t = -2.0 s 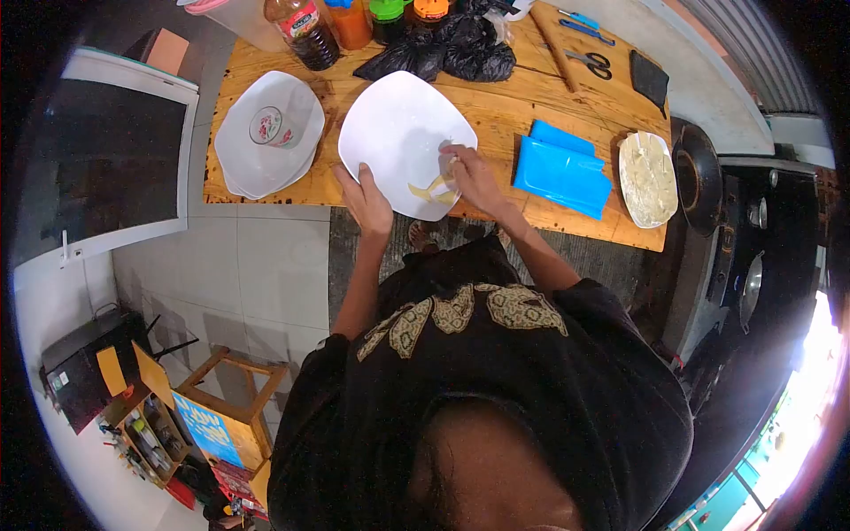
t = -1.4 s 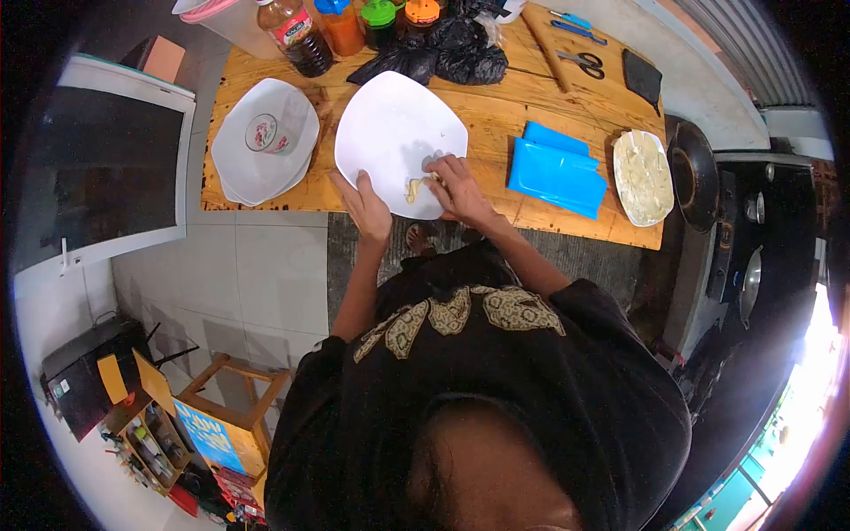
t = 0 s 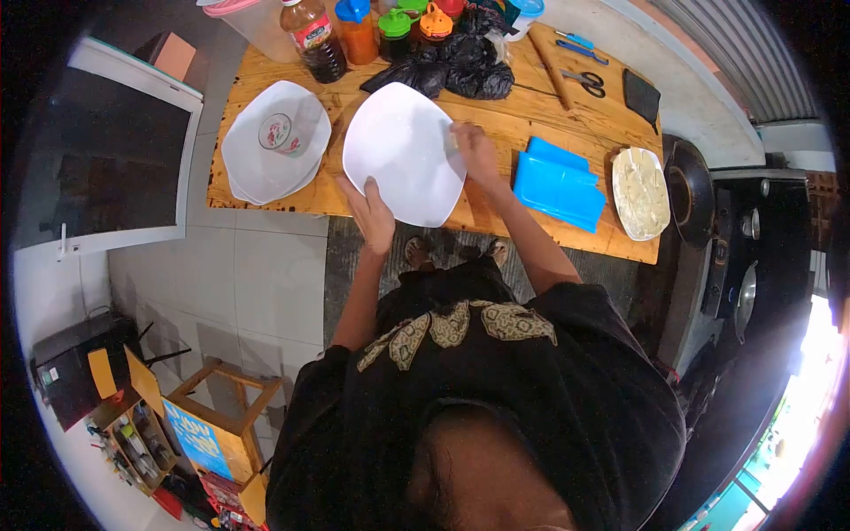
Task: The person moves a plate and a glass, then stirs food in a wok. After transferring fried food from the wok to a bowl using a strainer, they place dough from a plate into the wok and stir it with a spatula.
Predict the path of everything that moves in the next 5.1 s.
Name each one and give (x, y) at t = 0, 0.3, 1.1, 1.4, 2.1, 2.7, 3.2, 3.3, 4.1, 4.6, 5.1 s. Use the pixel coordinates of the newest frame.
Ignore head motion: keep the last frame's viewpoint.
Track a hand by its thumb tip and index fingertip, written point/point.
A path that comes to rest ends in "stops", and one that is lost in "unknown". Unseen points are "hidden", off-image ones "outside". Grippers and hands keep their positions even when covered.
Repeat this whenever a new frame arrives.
white square plate: (404, 154) (396, 159) (222, 219) (226, 190) (280, 152) (299, 152) hidden hidden hidden hidden hidden
drinking glass with red print: (280, 133) (280, 133) (280, 133) (277, 131) (264, 128) (287, 147) hidden hidden hidden hidden hidden
small dough scraps: hidden hidden (353, 130) (297, 134) (443, 200) (558, 265) (662, 332) hidden hidden hidden hidden
left hand: (369, 178)/(353, 167) (363, 183)/(348, 173) (211, 268)/(200, 268) (217, 233)/(206, 237) (259, 178)/(241, 193) (355, 206)/(325, 183) (674, 326)/(667, 334) (681, 330)/(676, 335) (679, 326)/(681, 328) (670, 351)/(670, 347) (666, 356)/(668, 356)
right hand: (453, 141)/(456, 136) (446, 148)/(444, 137) (329, 148)/(339, 106) (276, 160)/(278, 120) (274, 153)/(272, 122) (553, 256)/(548, 272) (671, 323)/(666, 330) (674, 326)/(676, 320) (681, 423)/(679, 422) (672, 447)/(667, 448) (674, 453)/(672, 456)

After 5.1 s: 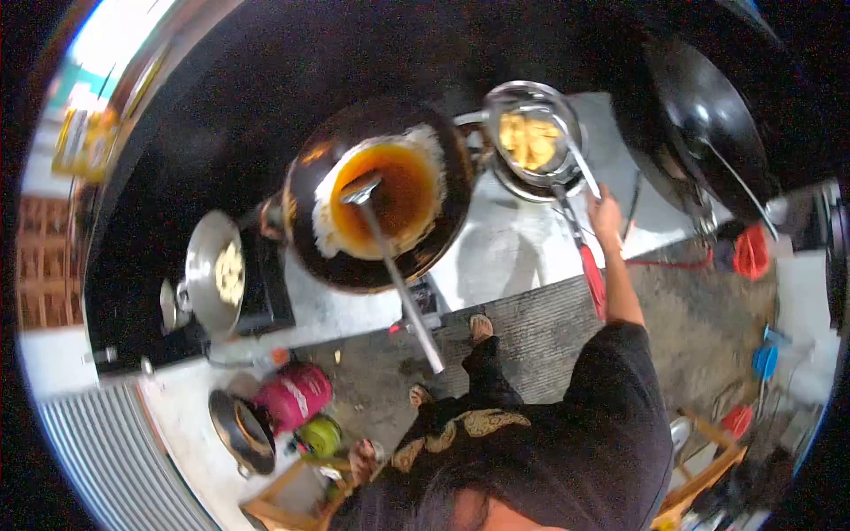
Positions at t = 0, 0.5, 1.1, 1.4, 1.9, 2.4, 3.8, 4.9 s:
long metal spatula: (568, 143) (332, 210) (203, 272) (194, 319) (197, 313) (176, 335) (189, 331) (189, 341)
pale dough pieces: (230, 273) (230, 273) (230, 273) (230, 273) (220, 277) (211, 302) stops
left hand: (369, 447)/(368, 438) (357, 452)/(357, 447) (317, 444)/(323, 442) (316, 429)/(323, 429) (320, 430)/(325, 428) (324, 429)/(327, 430) (317, 431)/(322, 430) (316, 425)/(322, 424)
right hand: (590, 193)/(599, 186) (486, 249)/(489, 243) (218, 242)/(216, 235) (205, 284)/(208, 283) (220, 295)/(224, 284) (202, 315)/(197, 306) (219, 312)/(215, 301) (219, 319)/(217, 308)

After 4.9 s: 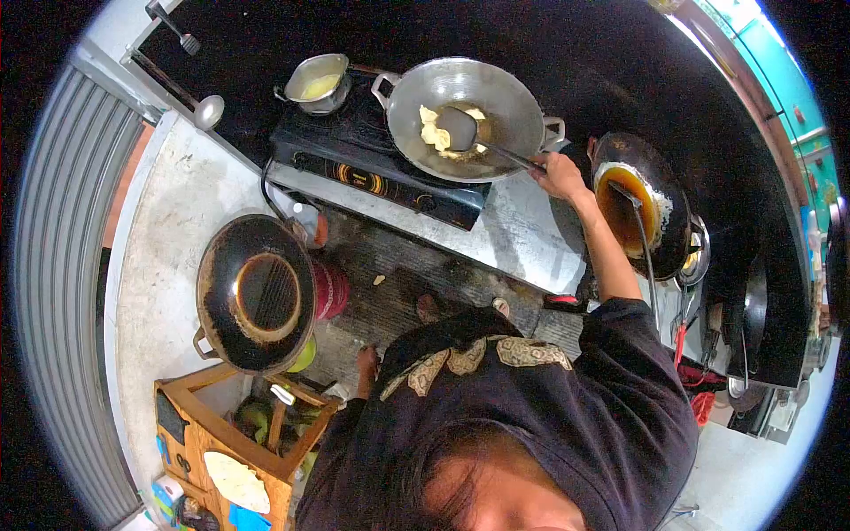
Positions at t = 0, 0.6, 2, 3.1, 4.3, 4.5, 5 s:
long metal spatula: (489, 146) (511, 123) (507, 127) (472, 119) (483, 123) (484, 127) (501, 124)
pale dough pieces: (441, 131) (457, 124) (449, 134) (455, 137) (458, 139) (460, 139) (462, 133)
right hand: (534, 170)/(533, 158) (544, 155)/(548, 146) (542, 148)/(544, 145) (529, 151)/(524, 134) (537, 154)/(537, 142) (537, 154)/(538, 143) (542, 151)/(544, 143)

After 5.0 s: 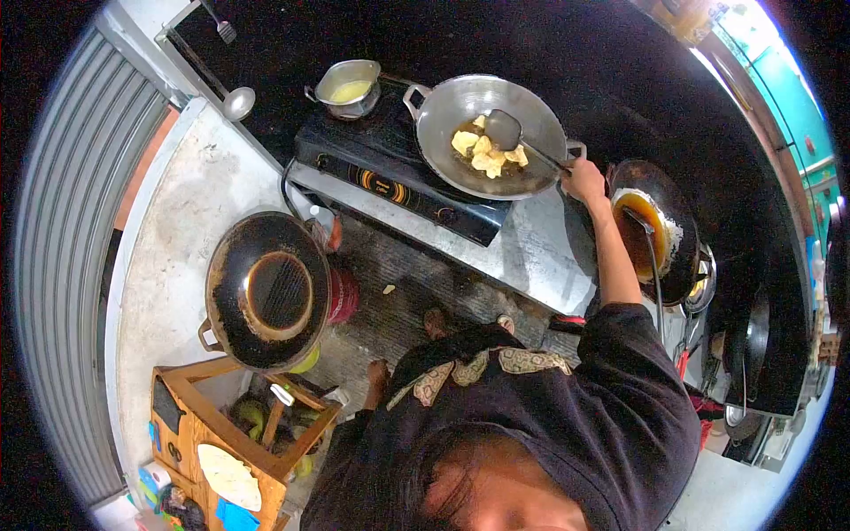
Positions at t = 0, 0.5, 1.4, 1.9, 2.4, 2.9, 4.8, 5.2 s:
long metal spatula: (527, 145) (511, 148) (531, 152) (520, 151) (551, 163) (536, 160) (540, 168) (534, 175)
left hand: (385, 356)/(386, 357) (389, 368)/(386, 363) (384, 350)/(388, 358) (383, 356)/(387, 360) (385, 351)/(389, 356) (384, 357)/(386, 358) (374, 349)/(374, 345) (384, 353)/(386, 351)
right hand: (565, 174)/(567, 166) (565, 176)/(563, 169) (573, 186)/(573, 176) (564, 184)/(565, 173) (587, 197)/(589, 187) (577, 189)/(579, 186) (591, 209)/(591, 198) (580, 212)/(581, 202)

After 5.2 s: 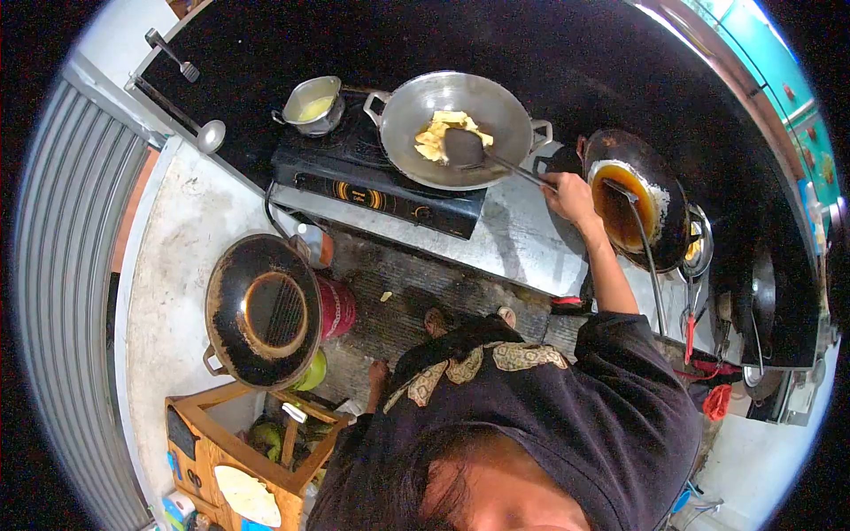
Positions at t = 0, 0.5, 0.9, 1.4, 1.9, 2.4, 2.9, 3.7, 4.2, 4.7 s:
long metal spatula: (495, 159) (505, 144) (494, 141) (488, 151) (513, 118) (500, 123) (495, 123) (485, 152) (542, 186) hidden
pale dough pieces: (445, 135) (443, 137) (437, 144) (439, 141) (445, 136) (445, 143) (441, 147) (456, 151) (456, 151) hidden
left hand: (384, 358)/(386, 356) (388, 361)/(388, 360) (388, 363)/(390, 365) (391, 361)/(390, 362) (387, 365)/(390, 365) (389, 364)/(390, 365) (385, 363)/(387, 364) (383, 356)/(387, 363) (445, 338)/(449, 330) (583, 366)/(581, 372)
right hand: (548, 188)/(547, 178) (547, 175)/(549, 167) (546, 169)/(546, 159) (552, 184)/(548, 172) (555, 154)/(556, 145) (546, 152)/(547, 143) (538, 155)/(538, 142) (536, 194)/(517, 164) (537, 287)/(542, 273) (578, 379)/(594, 370)

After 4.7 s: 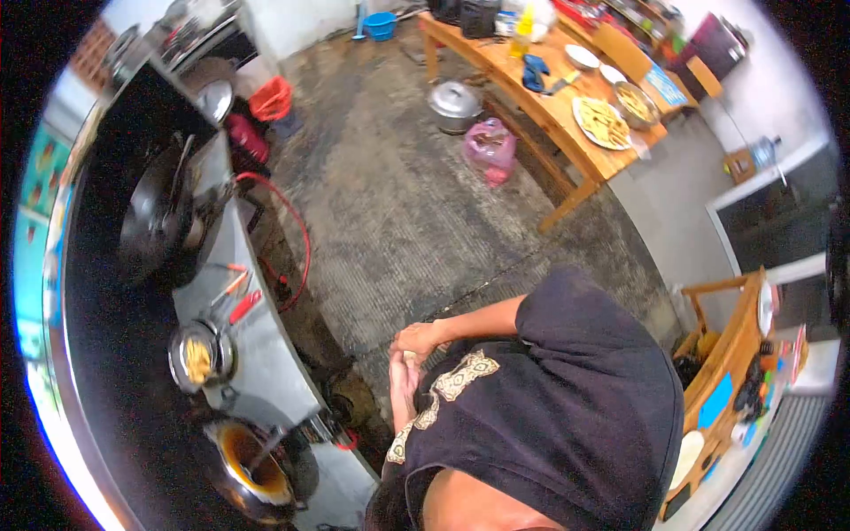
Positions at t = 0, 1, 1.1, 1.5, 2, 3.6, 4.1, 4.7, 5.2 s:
red-handled mesh strainer: (198, 356) (182, 360) (176, 354) (173, 350) (194, 305) outside outside outside (666, 11)
batch of golden fried strips: (197, 360) (181, 361) (175, 356) (171, 349) (184, 299) outside outside outside (669, 7)
left hand: (403, 345)/(407, 334) (239, 337)/(248, 351) (237, 335)/(244, 347) (237, 341)/(240, 348) (241, 311)/(242, 314) (425, 29)/(414, 26) (445, 9)/outside (557, 16)/(545, 15) (602, 52)/(598, 49)
right hand: (420, 363)/(399, 347) (448, 259)/(457, 263) (444, 260)/(453, 264) (453, 262)/(462, 265) (478, 260)/(485, 269) (489, 120)/(493, 121) (526, 148)/(531, 147) (613, 181)/(611, 185) (663, 119)/(663, 121)

